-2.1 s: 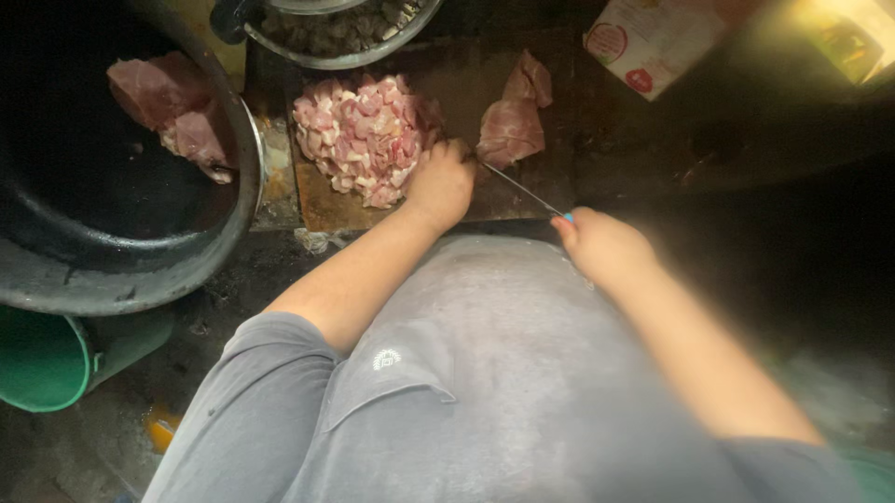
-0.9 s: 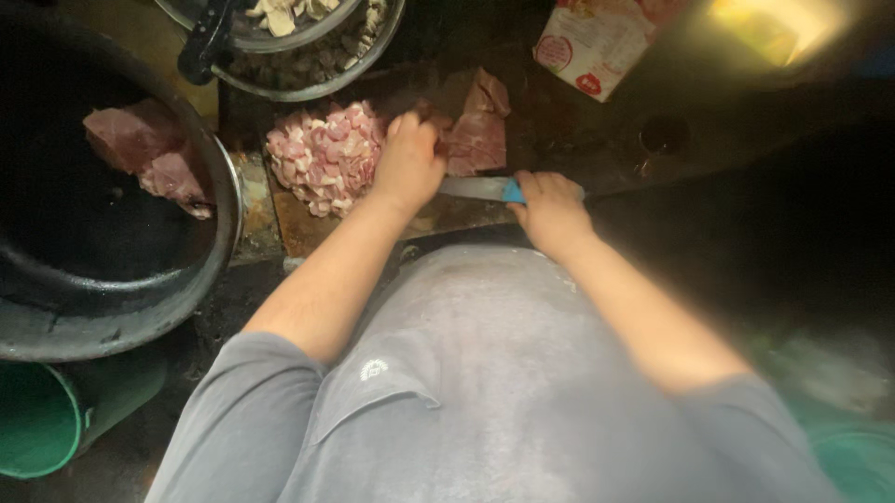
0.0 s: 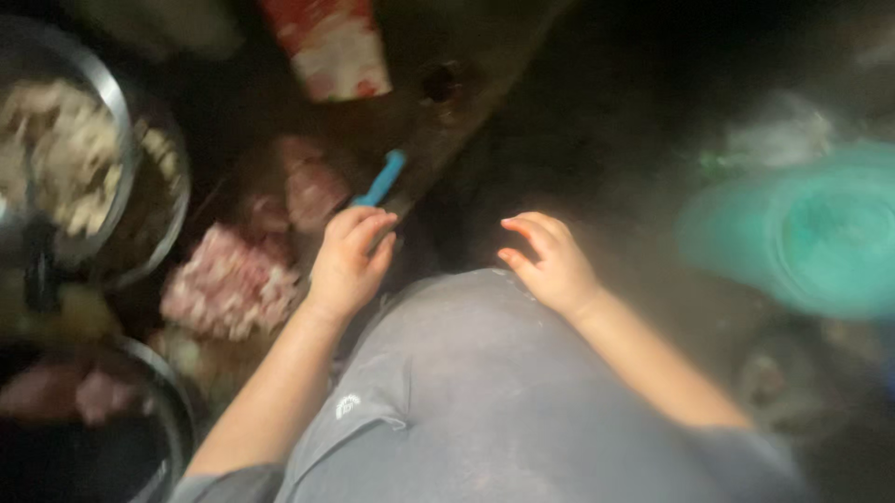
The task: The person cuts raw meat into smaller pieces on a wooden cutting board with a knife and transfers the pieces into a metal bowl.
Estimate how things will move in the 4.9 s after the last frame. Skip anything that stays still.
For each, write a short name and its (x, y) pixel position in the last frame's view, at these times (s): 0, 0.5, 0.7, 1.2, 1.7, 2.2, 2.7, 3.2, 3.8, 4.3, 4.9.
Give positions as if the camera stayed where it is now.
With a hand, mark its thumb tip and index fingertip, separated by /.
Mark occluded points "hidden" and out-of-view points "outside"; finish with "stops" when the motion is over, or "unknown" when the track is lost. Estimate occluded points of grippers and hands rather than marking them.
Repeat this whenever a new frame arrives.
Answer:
left hand: (391, 240)/(388, 221) (466, 229)/(477, 216) (517, 237)/(531, 228) (668, 351)/(688, 355) (789, 396)/(806, 400) outside outside outside outside outside outside
right hand: (501, 257)/(507, 225) (550, 268)/(570, 240) (579, 312)/(607, 292) (667, 451)/(704, 449) outside outside outside outside outside outside outside

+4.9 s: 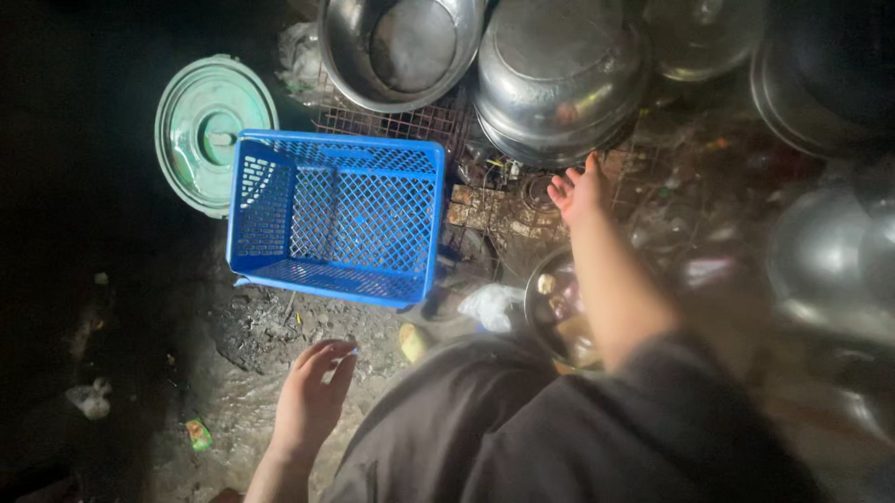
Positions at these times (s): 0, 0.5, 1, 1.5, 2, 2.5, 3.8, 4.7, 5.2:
large steel bowl: (562, 70) (562, 54) (601, 31) (588, 96) (507, 126) (411, 300) (183, 330) (168, 336) (26, 142)
left hand: (355, 358)/(357, 341) (352, 370)/(351, 354) (372, 359)/(371, 345) (382, 341)/(382, 325) (366, 350)/(364, 331) (229, 368)/(306, 346) outside outside outside
right hand: (594, 145)/(586, 156) (595, 110)/(587, 111) (714, 50)/(697, 41) (759, 130)/(732, 106) (713, 136)/(673, 145) (453, 403)/(471, 396) (175, 431)/(188, 418) outside/(0, 382) outside

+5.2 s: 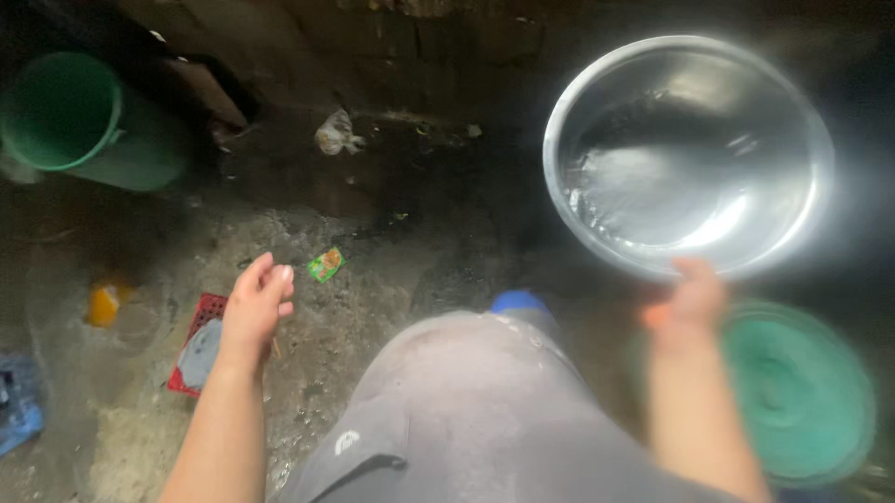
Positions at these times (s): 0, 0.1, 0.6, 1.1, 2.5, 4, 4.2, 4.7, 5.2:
large steel bowl: (688, 158) (670, 113) outside outside outside outside stops
left hand: (288, 276)/(274, 260) (309, 212)/(292, 194) outside outside outside outside outside outside outside
right hand: (678, 260)/(671, 251) (672, 222)/(666, 211) (631, 4)/(628, 21) outside outside outside outside outside outside

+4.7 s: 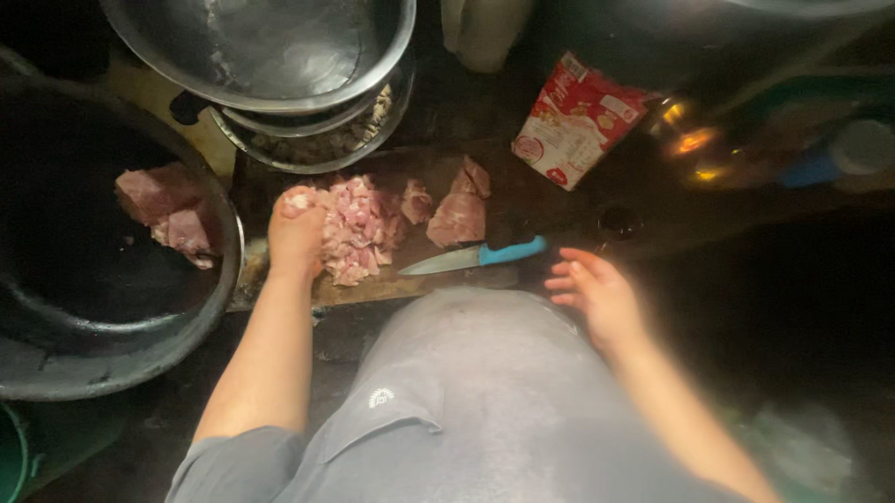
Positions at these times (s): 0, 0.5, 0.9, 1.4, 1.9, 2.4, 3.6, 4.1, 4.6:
handful of diced meat: (299, 204) (252, 103) (291, 23) (315, 61) (315, 61) (315, 61) (315, 61) (315, 61) hidden
handful of diced meat: hidden hidden hidden hidden (296, 208) (314, 212) (282, 178) hidden hidden
left hand: (322, 210)/(313, 195) (252, 89)/(251, 82) outside (315, 107)/(310, 92) (338, 199)/(297, 181) (359, 220)/(334, 186) (301, 182)/(296, 166) unknown
right hand: (574, 267)/(564, 255) (584, 277)/(574, 264) (576, 296)/(568, 280) (555, 288)/(547, 273) (519, 280)/(511, 267) (520, 281)/(513, 269) (514, 280)/(505, 268) (517, 285)/(508, 273) (513, 288)/(505, 276)

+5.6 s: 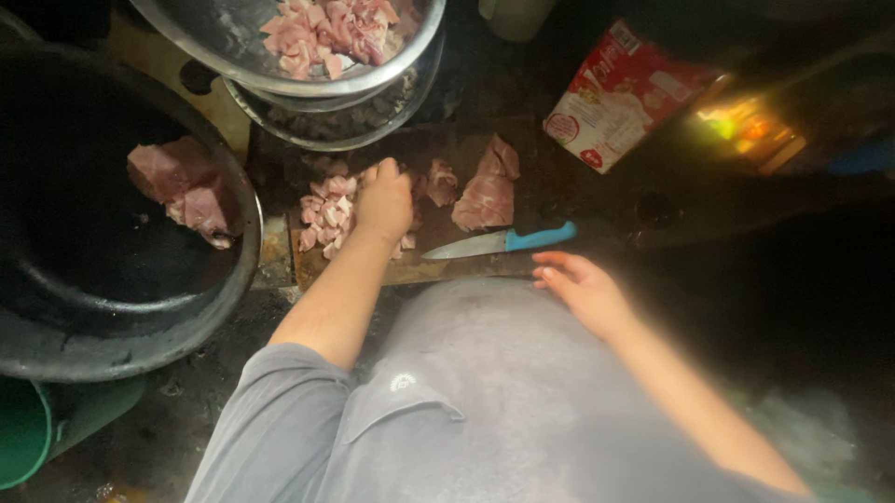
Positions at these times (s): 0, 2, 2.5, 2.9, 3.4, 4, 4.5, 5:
handful of diced meat: (333, 221) (333, 221) (347, 224) (361, 213) (348, 205) (304, 200) hidden hidden
left hand: (405, 193)/(407, 186) (273, 42)/(254, 38) (361, 228)/(315, 193) (397, 246)/(382, 209) (369, 218)/(370, 197) (310, 192)/(299, 183) unknown
right hand: (547, 274)/(537, 260) (528, 270)/(518, 256) (534, 270)/(525, 256) (542, 274)/(531, 261) (541, 276)/(530, 263) (543, 274)/(531, 261) (544, 278)/(533, 264) (552, 279)/(541, 265)

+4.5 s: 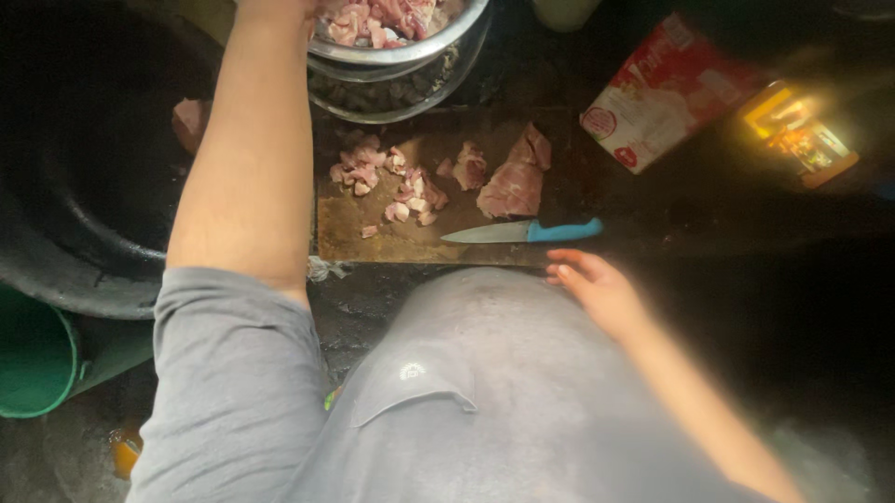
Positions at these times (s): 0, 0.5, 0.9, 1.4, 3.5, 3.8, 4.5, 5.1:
handful of diced meat: (361, 162) (361, 162) (361, 156) (407, 175) hidden hidden hidden hidden
few bits of diced meat: hidden hidden hidden hidden (384, 206) (386, 198) (392, 183) (363, 149)

